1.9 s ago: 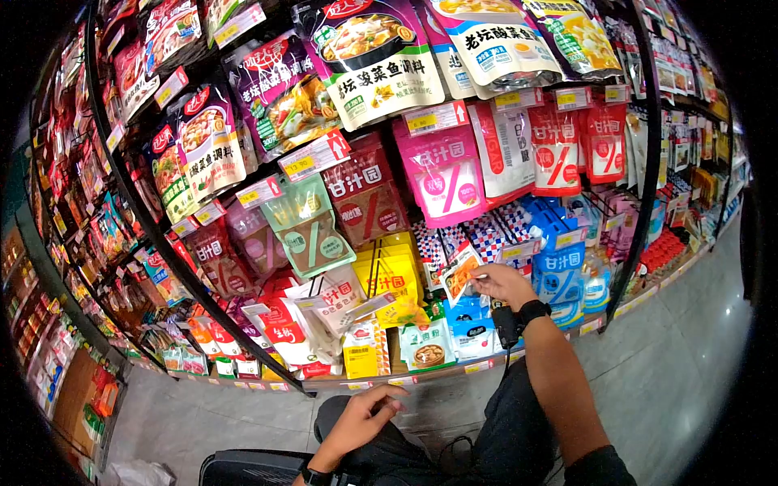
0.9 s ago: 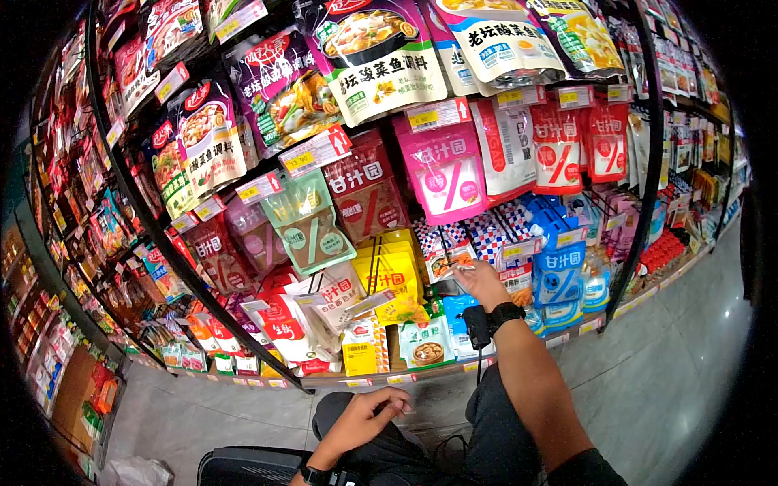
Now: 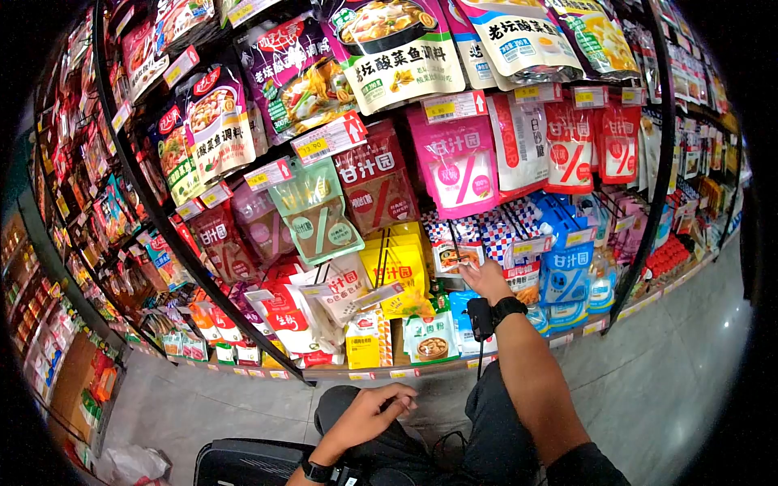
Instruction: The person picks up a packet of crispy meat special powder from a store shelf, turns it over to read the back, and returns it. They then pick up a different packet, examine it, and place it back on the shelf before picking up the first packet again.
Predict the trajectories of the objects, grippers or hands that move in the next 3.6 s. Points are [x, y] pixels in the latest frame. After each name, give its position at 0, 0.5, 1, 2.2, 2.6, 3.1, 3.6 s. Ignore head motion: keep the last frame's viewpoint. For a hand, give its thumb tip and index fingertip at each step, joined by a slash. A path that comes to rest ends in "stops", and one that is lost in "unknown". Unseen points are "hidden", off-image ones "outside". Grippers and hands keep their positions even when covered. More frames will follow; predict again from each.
right hand: [474, 256]/[469, 258] [471, 280]/[463, 256] [463, 260]/[459, 258] [456, 258]/[465, 263] [470, 264]/[465, 258] [468, 273]/[482, 264] [473, 263]/[479, 256]

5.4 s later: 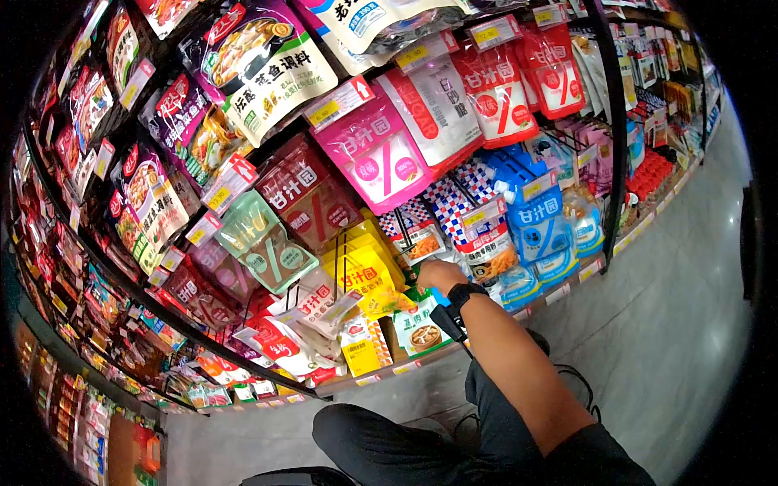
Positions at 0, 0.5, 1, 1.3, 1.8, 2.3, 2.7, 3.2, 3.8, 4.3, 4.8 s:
checkered crispy meat powder packet: hidden hidden [228, 463] [328, 388] [353, 372] [343, 376] [349, 384] [343, 374] [349, 370] [360, 369] [363, 366]

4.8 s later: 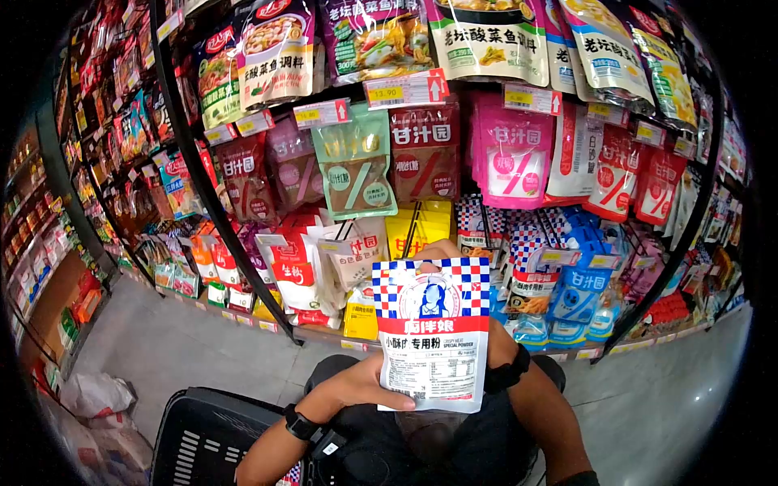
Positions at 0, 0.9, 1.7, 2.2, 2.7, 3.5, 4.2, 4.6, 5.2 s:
checkered crispy meat powder packet: [432, 334] [433, 321] [436, 321] [434, 319] [435, 321] [438, 322] [438, 322] [436, 320] [376, 303]
left hand: [412, 403]/[429, 360] [419, 395]/[432, 356] [422, 397]/[433, 354] [421, 397]/[431, 355] [422, 397]/[429, 352] [426, 387]/[431, 358] [426, 387]/[430, 359] [424, 383]/[427, 356] [385, 373]/[394, 326]
right hand: [434, 343]/[426, 316] [435, 343]/[427, 321] [438, 343]/[431, 320] [438, 341]/[430, 320] [436, 341]/[427, 321] [440, 334]/[433, 316] [435, 338]/[424, 321] [428, 332]/[419, 311] [404, 328]/[378, 288]

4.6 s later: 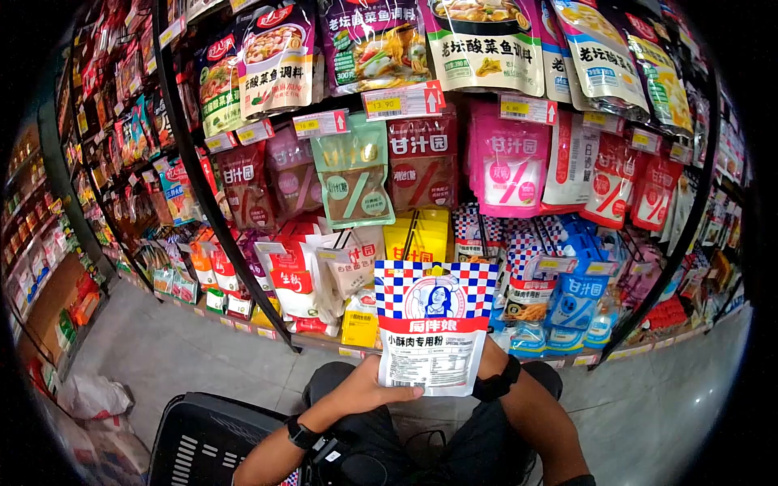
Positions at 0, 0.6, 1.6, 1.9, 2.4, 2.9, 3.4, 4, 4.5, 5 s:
checkered crispy meat powder packet: [433, 328] [373, 311] [347, 396] [356, 405] [377, 321] [388, 287] [454, 341] [505, 296] [497, 295] [493, 292]
left hand: [420, 389]/[423, 363] [382, 379]/[391, 334] [357, 368]/[389, 346] [358, 358]/[397, 350] [372, 335]/[419, 365] [367, 335]/[389, 322] [383, 345]/[395, 322] [397, 354]/[414, 341] [397, 354]/[414, 346] [397, 354]/[412, 350]
right hand: [425, 339]/[415, 319] [401, 335]/[375, 296] [390, 379]/[351, 325] [379, 367]/[384, 349] [423, 280]/[431, 273] [440, 289]/[439, 247] [488, 339]/[484, 327] [527, 288]/[525, 283] stops

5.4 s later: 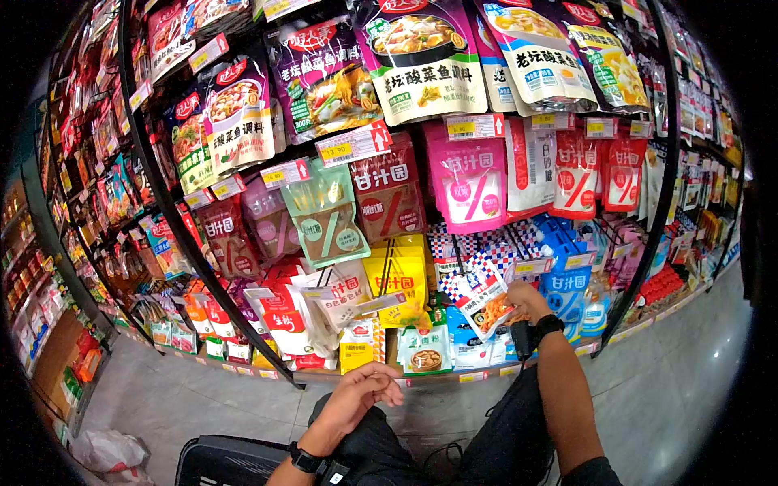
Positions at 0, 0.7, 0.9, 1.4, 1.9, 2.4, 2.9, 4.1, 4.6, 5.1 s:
checkered crispy meat powder packet: [480, 298] [464, 280] [464, 278] [457, 267] [455, 260] [455, 264] [458, 266] hidden hidden [464, 254]
right hand: [501, 296]/[503, 289] [483, 285]/[483, 284] [482, 279]/[481, 281] [477, 266]/[482, 264] [474, 265]/[472, 259] [475, 258]/[479, 263] [482, 255]/[485, 258] unknown

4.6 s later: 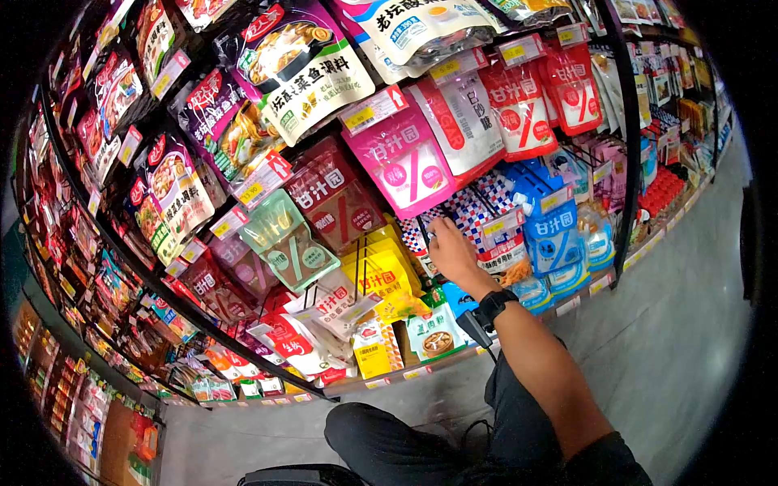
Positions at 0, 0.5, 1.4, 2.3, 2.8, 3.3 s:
checkered crispy meat powder packet: hidden hidden [378, 352] [394, 404] [409, 382] [368, 337]

